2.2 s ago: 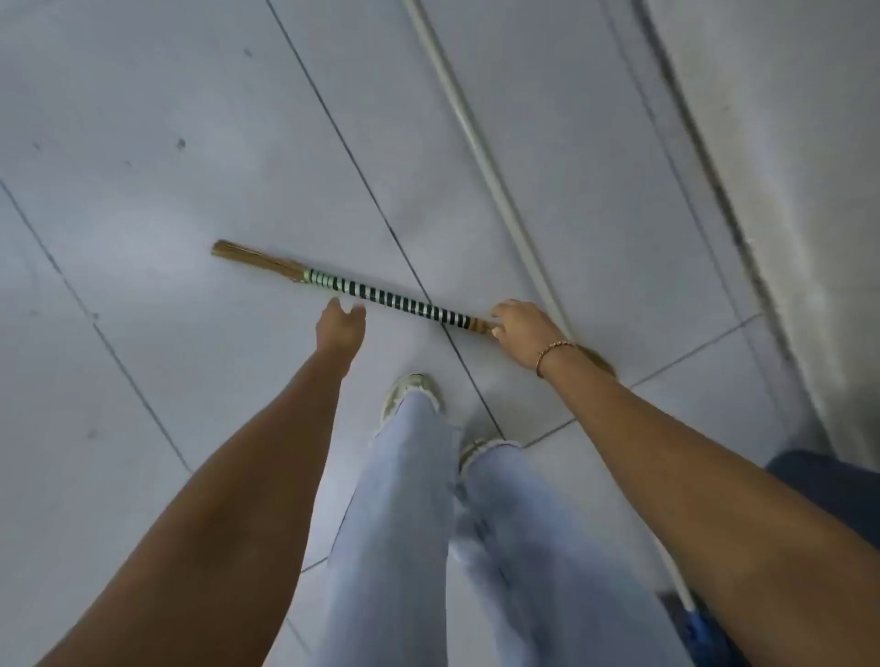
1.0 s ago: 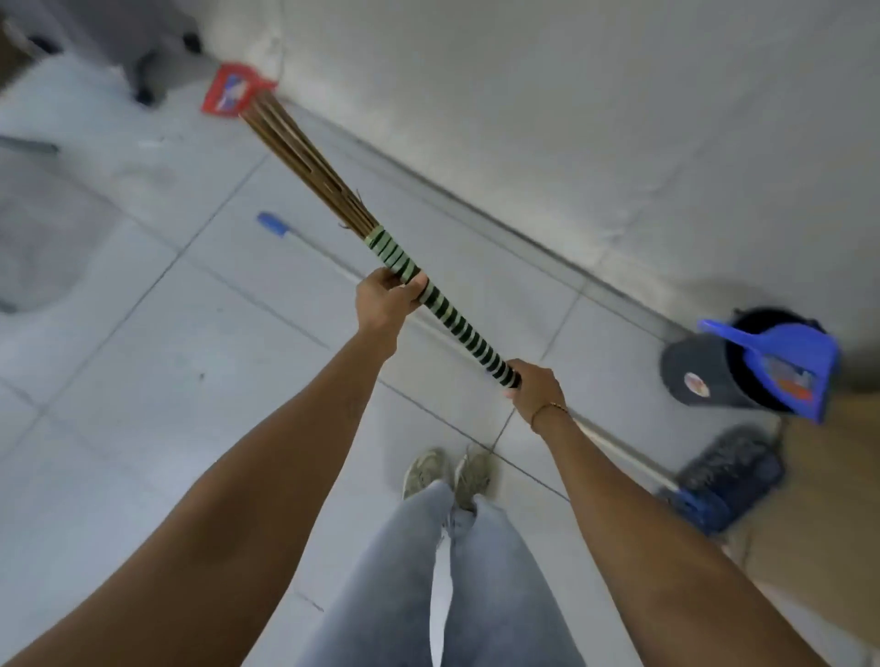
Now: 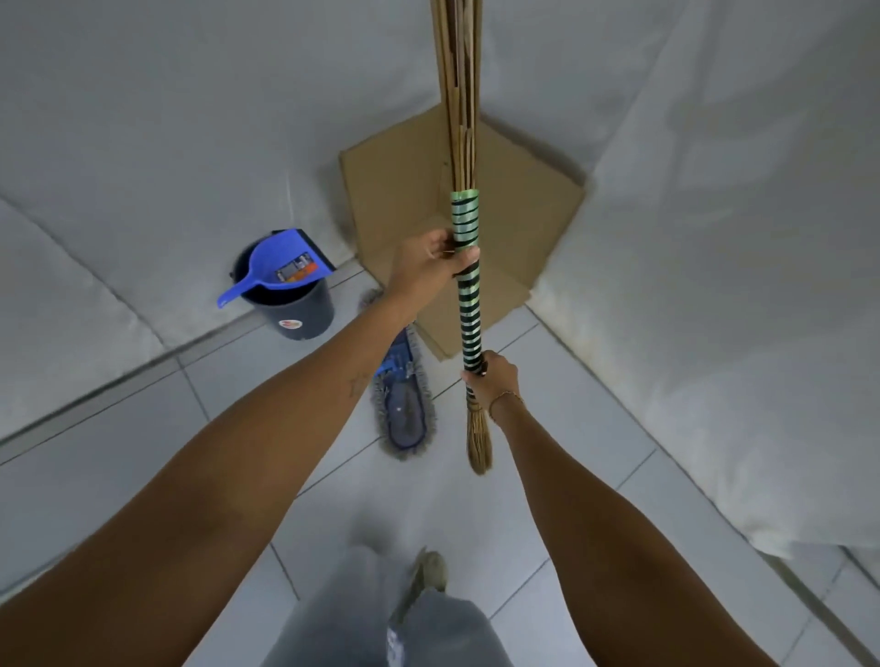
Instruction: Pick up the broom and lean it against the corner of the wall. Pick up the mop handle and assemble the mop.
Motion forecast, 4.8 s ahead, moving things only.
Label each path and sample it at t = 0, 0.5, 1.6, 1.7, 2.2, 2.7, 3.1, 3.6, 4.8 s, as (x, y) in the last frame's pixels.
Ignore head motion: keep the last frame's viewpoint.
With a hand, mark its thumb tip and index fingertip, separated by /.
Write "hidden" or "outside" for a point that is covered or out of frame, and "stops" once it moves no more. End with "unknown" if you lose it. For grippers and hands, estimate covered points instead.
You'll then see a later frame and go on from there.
stick broom with green and black striped grip: (469, 303) (513, 220) (474, 133) (467, 138) (448, 149) stops
left hand: (477, 255)/(470, 241) (536, 169)/(530, 158) (489, 78)/(482, 75) (481, 89)/(477, 80) (458, 110)/(452, 99) (455, 112)/(443, 114) (469, 130)/(459, 129) (495, 206)/(491, 224) (242, 531)/(257, 531)
right hand: (464, 372)/(472, 366) (504, 257)/(513, 264) (477, 137)/(481, 144) (468, 139)/(472, 145) (449, 142)/(452, 147) (464, 137)/(459, 139) (486, 140)/(480, 146) (544, 193)/(539, 207) (363, 428)/(371, 440)

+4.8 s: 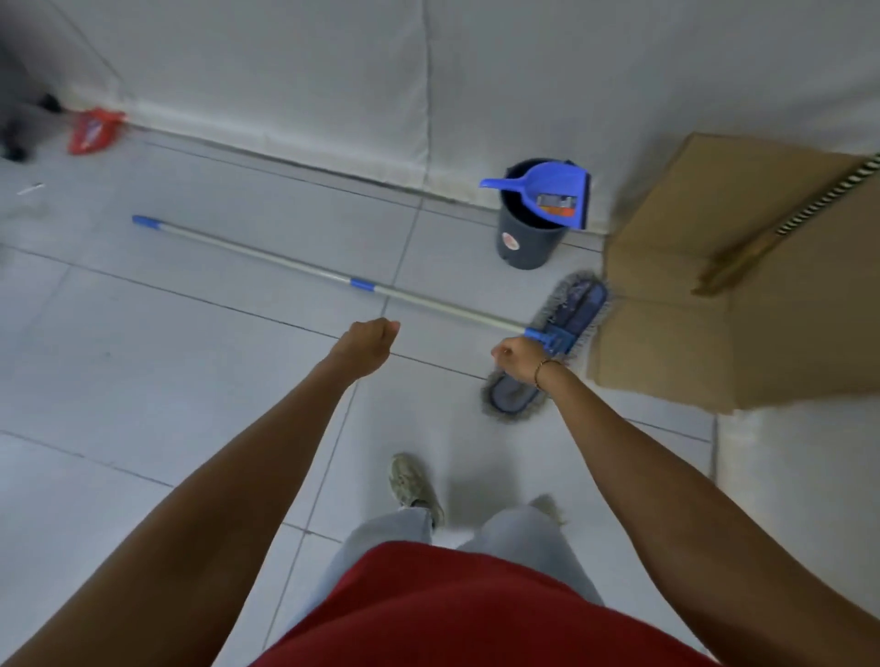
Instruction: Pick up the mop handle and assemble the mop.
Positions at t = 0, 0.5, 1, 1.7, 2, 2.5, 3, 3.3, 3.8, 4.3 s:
blue flat mop with long gray handle: (363, 285) (363, 285) (363, 285) (363, 285) (363, 283) (364, 282) (354, 137) (380, 70) (523, 106) (639, 139)
left hand: (375, 332)/(381, 342) (300, 284)/(308, 293) (245, 197)/(240, 202) (283, 211)/(277, 230) (306, 247)/(301, 257) (297, 234)/(302, 241) (265, 0)/(266, 4) outside outside outside
right hand: (498, 355)/(494, 368) (409, 296)/(406, 302) (365, 211)/(366, 218) (354, 221)/(353, 228) (377, 276)/(383, 271) (373, 280)/(379, 281) (360, 150)/(361, 152) (374, 103)/(375, 102) (490, 136)/(494, 128) (607, 167)/(614, 164)

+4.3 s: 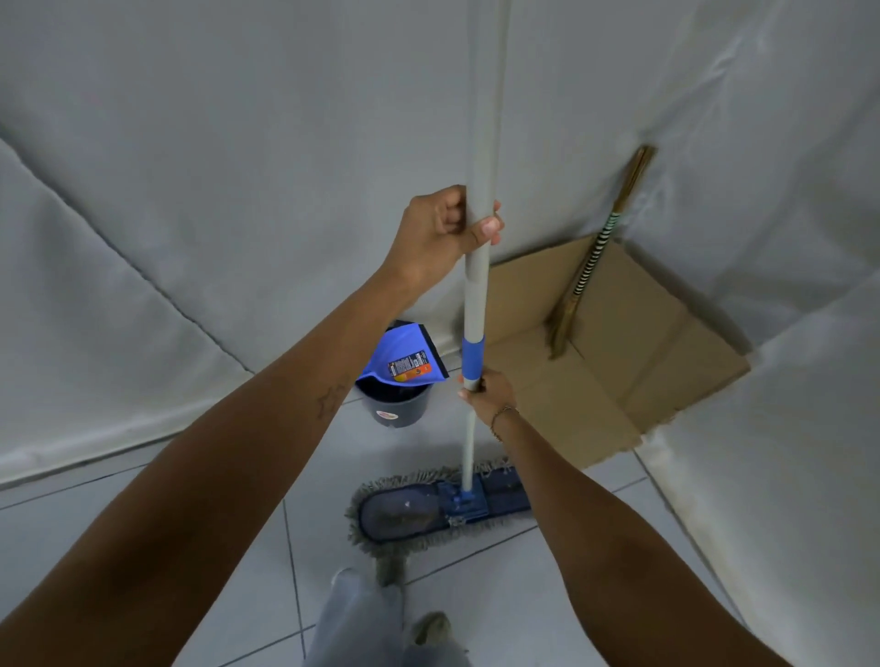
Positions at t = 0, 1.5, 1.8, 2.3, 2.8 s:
blue flat mop with long gray handle: (473, 358) (582, 250) (576, 244) (551, 228) (563, 214)
left hand: (492, 227)/(490, 214) (633, 139)/(622, 135) (625, 140)/(617, 136) (582, 123)/(576, 121) (570, 151)/(565, 140)
right hand: (461, 393)/(463, 382) (577, 274)/(571, 270) (571, 266)/(565, 261) (550, 252)/(548, 249) (572, 259)/(568, 256)

